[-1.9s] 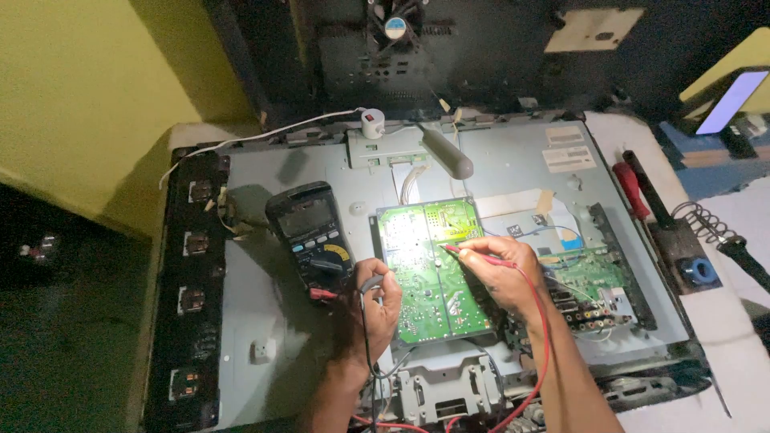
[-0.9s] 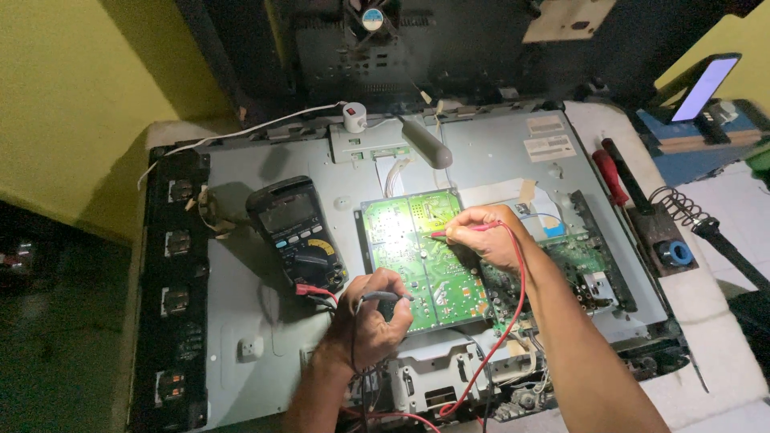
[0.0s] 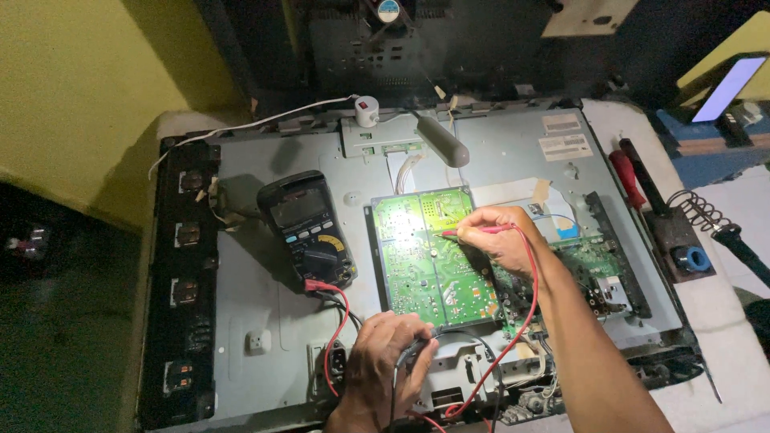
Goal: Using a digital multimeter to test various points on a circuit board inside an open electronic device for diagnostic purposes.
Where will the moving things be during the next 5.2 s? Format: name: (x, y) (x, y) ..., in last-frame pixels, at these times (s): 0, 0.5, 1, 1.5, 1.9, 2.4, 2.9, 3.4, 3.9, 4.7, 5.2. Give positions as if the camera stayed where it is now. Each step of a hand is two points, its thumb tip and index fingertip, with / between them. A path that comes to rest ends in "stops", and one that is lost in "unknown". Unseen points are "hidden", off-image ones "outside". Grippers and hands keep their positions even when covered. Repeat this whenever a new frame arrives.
red multimeter test probe: (470, 231) (473, 229) (473, 230) (470, 236) (473, 240) (499, 320) (490, 319) (489, 325) (488, 325) (473, 317) (473, 318)
black multimeter test probe: (415, 346) (409, 351) (407, 354) (412, 349) (404, 320) (410, 246) (408, 247) stops
left hand: (433, 344)/(428, 334) (426, 350)/(422, 348) (425, 349)/(421, 349) (426, 350)/(422, 342) (425, 317)/(422, 313) (425, 246)/(422, 242) stops
right hand: (461, 233)/(457, 232) (462, 233)/(458, 232) (461, 233)/(456, 230) (458, 238)/(452, 242) (463, 239)/(458, 236) (493, 311)/(486, 302) (482, 313)/(479, 304) (482, 320)/(475, 315) (479, 319)/(474, 310) (467, 316)/(463, 301) (465, 317)/(462, 303)

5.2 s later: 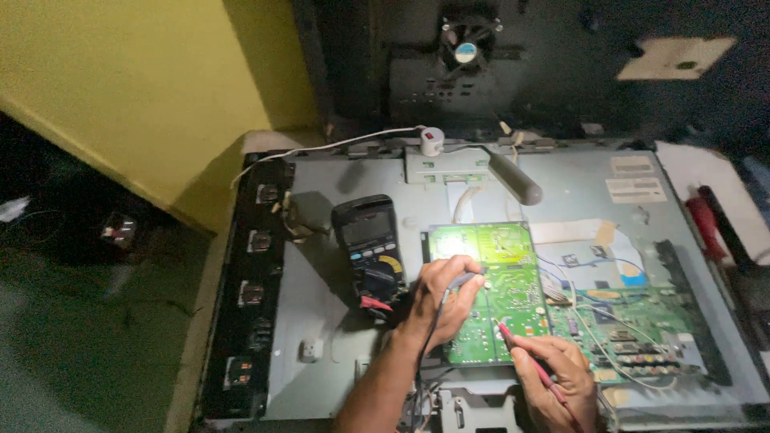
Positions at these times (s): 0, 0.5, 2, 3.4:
red multimeter test probe: (527, 357) (529, 359) (526, 305) hidden
left hand: (481, 279)/(478, 273) (483, 279)/(480, 274) (482, 281)/(478, 272) (365, 280)/(335, 249)
right hand: (518, 355)/(516, 340) (518, 356)/(516, 342) (517, 295)/(512, 284) unknown

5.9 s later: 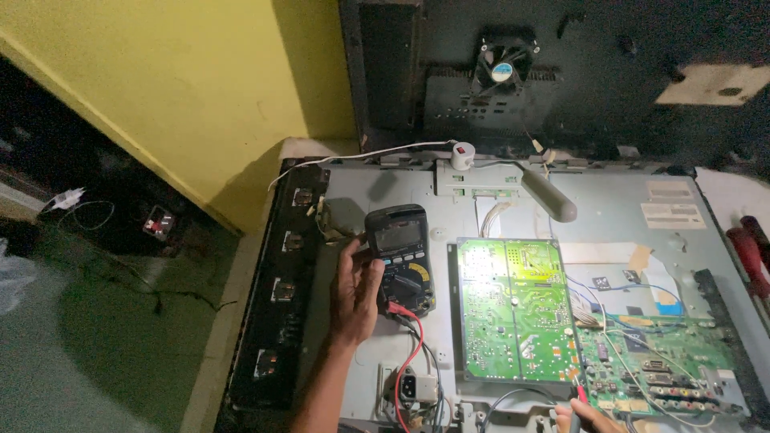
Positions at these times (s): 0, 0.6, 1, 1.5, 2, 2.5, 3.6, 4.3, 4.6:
right hand: (557, 421)/(567, 399) (560, 412)/(571, 401) (562, 412)/(572, 401) stops

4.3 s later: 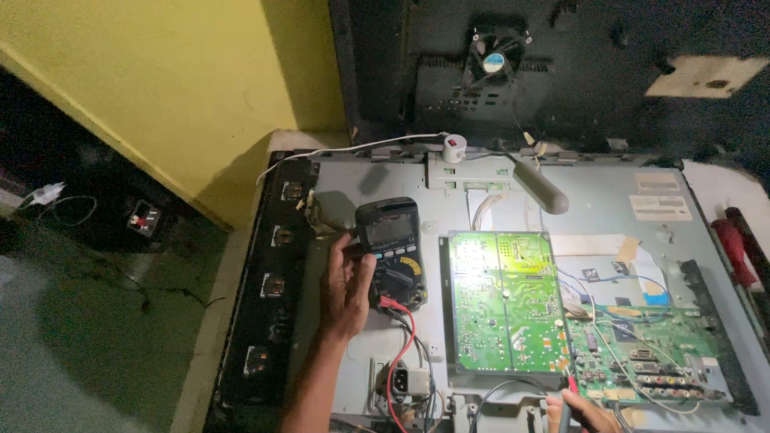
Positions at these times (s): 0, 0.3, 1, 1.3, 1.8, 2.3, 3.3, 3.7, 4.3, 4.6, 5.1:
red multimeter test probe: (574, 392) (574, 392) (540, 391) (538, 371) (506, 353) stops
black multimeter test probe: (564, 413) (564, 413) (517, 409) (493, 354) (431, 323) (433, 329) stops
left hand: (369, 260)/(361, 233) (373, 259)/(361, 233) (494, 399)/(515, 387) (492, 363)/(498, 351) (451, 322)/(444, 317) stops
right hand: (554, 398)/(560, 387) (555, 398)/(561, 387) (538, 420)/(524, 379) (520, 368)/(515, 342) (492, 344)/(493, 337) (481, 345)/(489, 338) stops

